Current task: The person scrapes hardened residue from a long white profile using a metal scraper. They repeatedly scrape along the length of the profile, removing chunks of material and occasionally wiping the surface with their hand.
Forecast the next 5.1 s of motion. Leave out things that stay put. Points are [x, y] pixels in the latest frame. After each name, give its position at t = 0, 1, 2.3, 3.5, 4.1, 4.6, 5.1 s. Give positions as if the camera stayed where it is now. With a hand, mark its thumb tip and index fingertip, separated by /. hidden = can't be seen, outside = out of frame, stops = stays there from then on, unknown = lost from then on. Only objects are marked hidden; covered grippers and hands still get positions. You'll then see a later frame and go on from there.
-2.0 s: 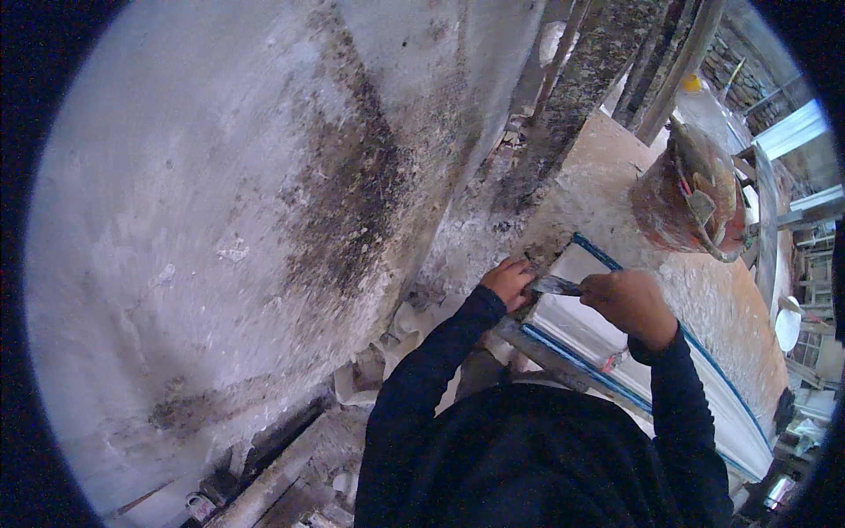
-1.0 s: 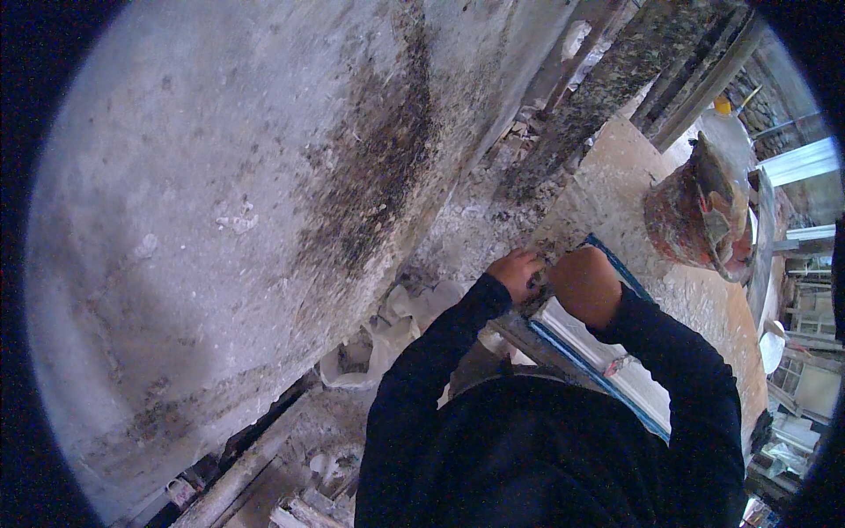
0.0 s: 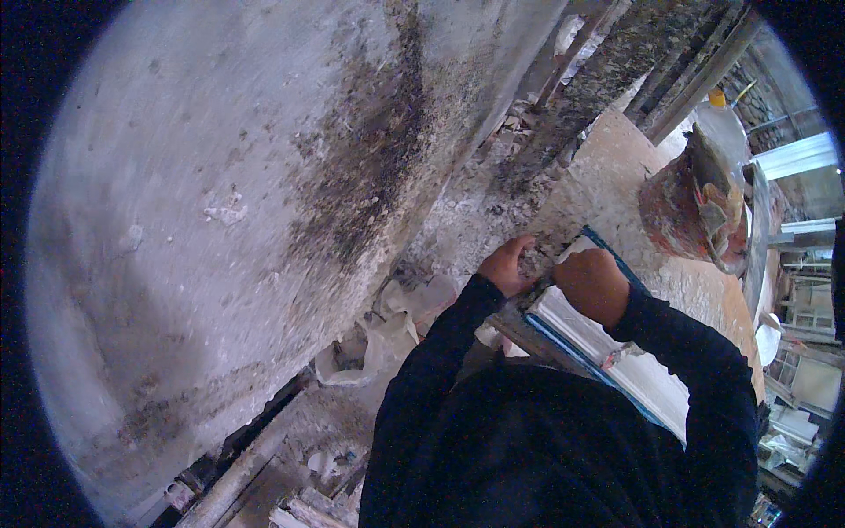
metal scraper: [547, 279] [549, 278] hidden [549, 262] [572, 252] [574, 259] [541, 281]
left hand: [540, 278]/[529, 238] [535, 277]/[523, 228] [535, 280]/[523, 245] [535, 284]/[520, 237] [542, 272]/[519, 225] [539, 262]/[516, 239] [476, 270]/[493, 251]
right hand: [569, 284]/[574, 286] [567, 292]/[570, 290] [547, 274]/[552, 267] [569, 269]/[573, 267] [594, 254]/[597, 251] [594, 265]/[599, 260] [562, 282]/[566, 276]

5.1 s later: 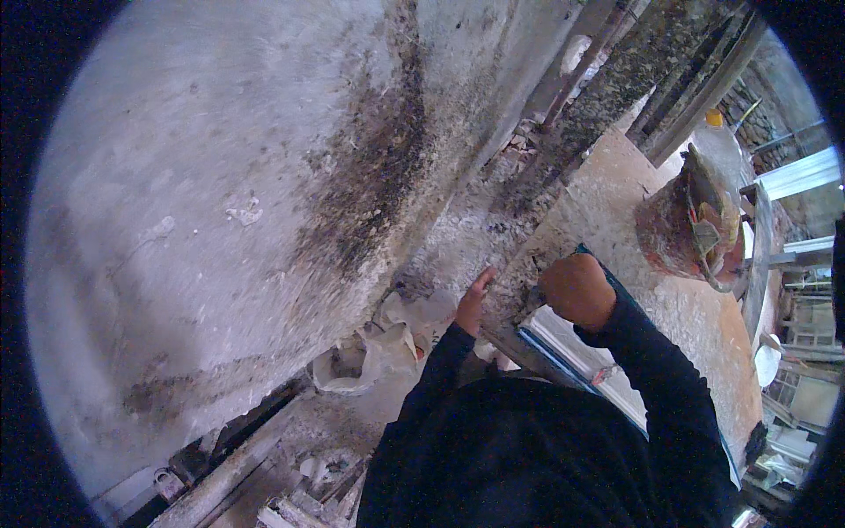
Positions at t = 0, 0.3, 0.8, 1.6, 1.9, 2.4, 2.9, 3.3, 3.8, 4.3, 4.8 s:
metal scraper: [535, 296] [527, 300] [521, 299] [606, 339] [631, 337] [656, 352] [620, 301] [578, 252] [665, 419] [637, 457] [616, 507]
paintbrush with red-tipped handle: [605, 374] [605, 374] [605, 374] [605, 374] [605, 374] [605, 374] [605, 374] [605, 374] [605, 374] [605, 374] [661, 390]
left hand: [473, 283]/[492, 266] [467, 273]/[499, 265] [466, 258]/[495, 261] [306, 390]/[318, 367] [309, 389]/[293, 387] [515, 291]/[508, 257] [500, 273]/[505, 256] [492, 288]/[493, 270] [535, 294]/[536, 259] [564, 309]/[571, 278] [607, 341]/[616, 317]
right hand: [555, 297]/[559, 291] [545, 302]/[550, 298] [542, 310]/[543, 308] [625, 359]/[624, 346] [641, 357]/[645, 341] [658, 373]/[662, 364] [629, 316]/[628, 310] [596, 281]/[597, 270] [660, 433]/[662, 425] [633, 472]/[633, 466] [612, 514]/[614, 510]

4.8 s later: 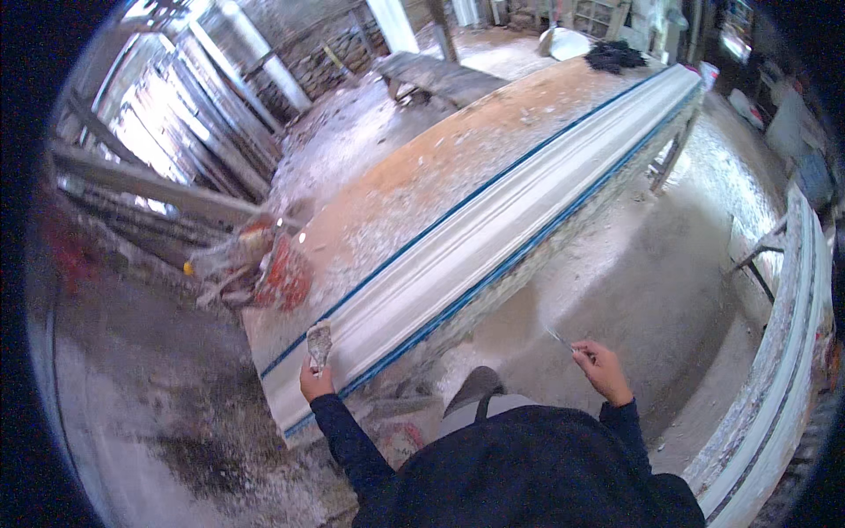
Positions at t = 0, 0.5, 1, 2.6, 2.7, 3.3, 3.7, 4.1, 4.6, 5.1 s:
metal scraper: [568, 346] [617, 279] [657, 196] [712, 108] [711, 106] [706, 90] [701, 91] [707, 90] stops
paintbrush with red-tipped handle: [318, 350] [554, 193] [424, 241] [672, 80] stops
left hand: [327, 367]/[311, 356] [530, 219]/[530, 203] [407, 288]/[389, 272] [666, 101]/[662, 95] [667, 102]/[662, 96] [692, 116]/[683, 109] [694, 112]/[686, 117] [695, 119]/[693, 118] [701, 117]/[702, 116] [702, 121]/[703, 118]
right hand: [576, 355]/[577, 346] [629, 291]/[628, 286] [667, 200]/[664, 201] [720, 110]/[716, 112] [718, 108]/[715, 110] [709, 88]/[708, 91] [705, 91]/[702, 91] [711, 89]/[709, 89] [709, 95]/[706, 93] [711, 97]/[708, 97]

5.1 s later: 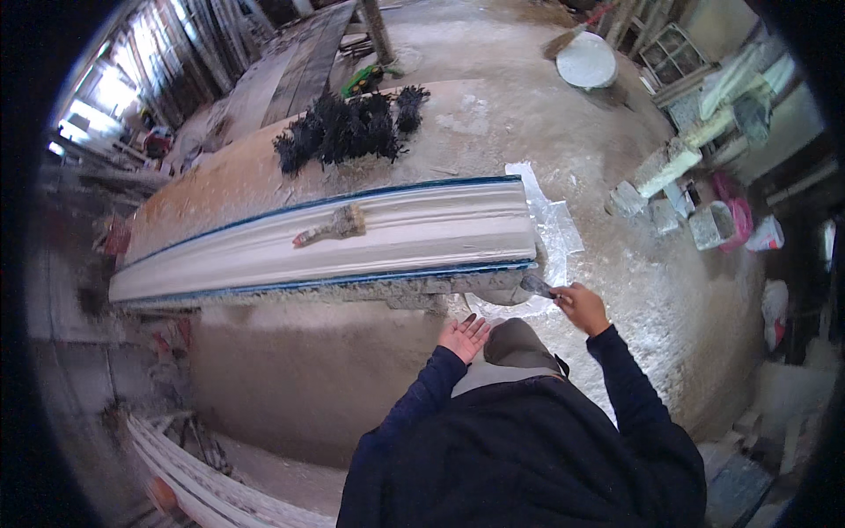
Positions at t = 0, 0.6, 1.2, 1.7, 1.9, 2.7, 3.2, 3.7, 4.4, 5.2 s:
metal scraper: [545, 290] [535, 278] [534, 275] [537, 275] [532, 279] [530, 284] [527, 289] [523, 295] [518, 297] [526, 302]
left hand: [456, 320]/[475, 316] [479, 310]/[493, 296] [489, 305]/[505, 286] [487, 299]/[503, 278] [487, 301]/[503, 287] [502, 292]/[515, 270] [511, 289]/[507, 286] [522, 292]/[523, 291] [511, 300]/[513, 295] [487, 306]/[487, 304]
right hand: [558, 305]/[556, 296] [554, 284]/[541, 281] [556, 276]/[543, 276] [558, 279]/[544, 277] [552, 282]/[540, 280] [549, 289]/[539, 285] [538, 292]/[536, 283] [523, 293]/[524, 304] [519, 301]/[512, 307] [528, 303]/[530, 307]

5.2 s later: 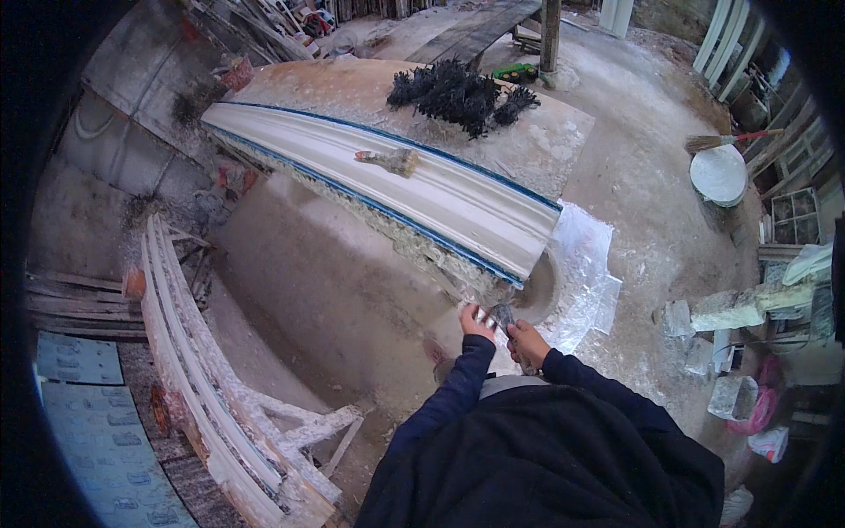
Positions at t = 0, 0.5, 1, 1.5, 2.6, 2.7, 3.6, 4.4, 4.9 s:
metal scraper: [507, 323] [552, 328] [600, 354] [592, 352] [513, 297] [510, 297] [497, 292] [529, 314] [627, 334]
left hand: [475, 304]/[478, 304] [490, 292]/[475, 276] [528, 345]/[515, 335] [528, 309]/[537, 311] [455, 282]/[470, 284] [454, 284]/[469, 284] [448, 278]/[461, 276] [447, 287]/[462, 290] [551, 279]/[557, 290]
right hand: [508, 325]/[508, 331] [546, 332]/[547, 328] [596, 354]/[596, 352] [589, 357]/[593, 351] [513, 303]/[521, 307] [515, 304]/[523, 309] [496, 296]/[501, 303] [536, 323]/[542, 322] [629, 336]/[628, 343]

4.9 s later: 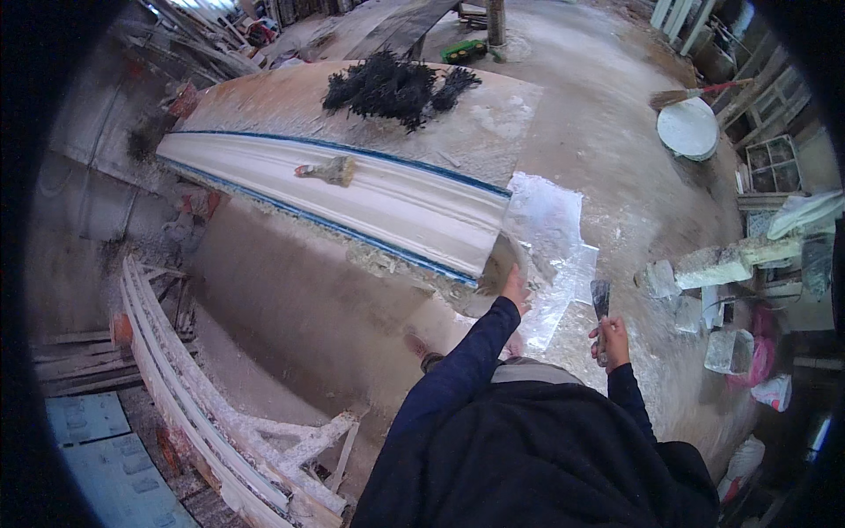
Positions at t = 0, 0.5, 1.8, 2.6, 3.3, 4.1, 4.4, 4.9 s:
metal scraper: [602, 314] [495, 313] [419, 281] [406, 293] [600, 327] [404, 286] stops
left hand: [514, 266]/[523, 274] [437, 303]/[449, 302] [394, 269]/[405, 268] [389, 280]/[400, 277] [517, 288]/[533, 300] [372, 279]/[387, 280] [363, 263]/[386, 264] [370, 259]/[391, 265]
right hand: [604, 317]/[605, 323] [510, 326]/[507, 316] [422, 289]/[430, 290] [409, 307]/[418, 295] [596, 345]/[599, 344] [415, 301]/[418, 291] [413, 290]/[418, 287] [415, 296]/[420, 295]

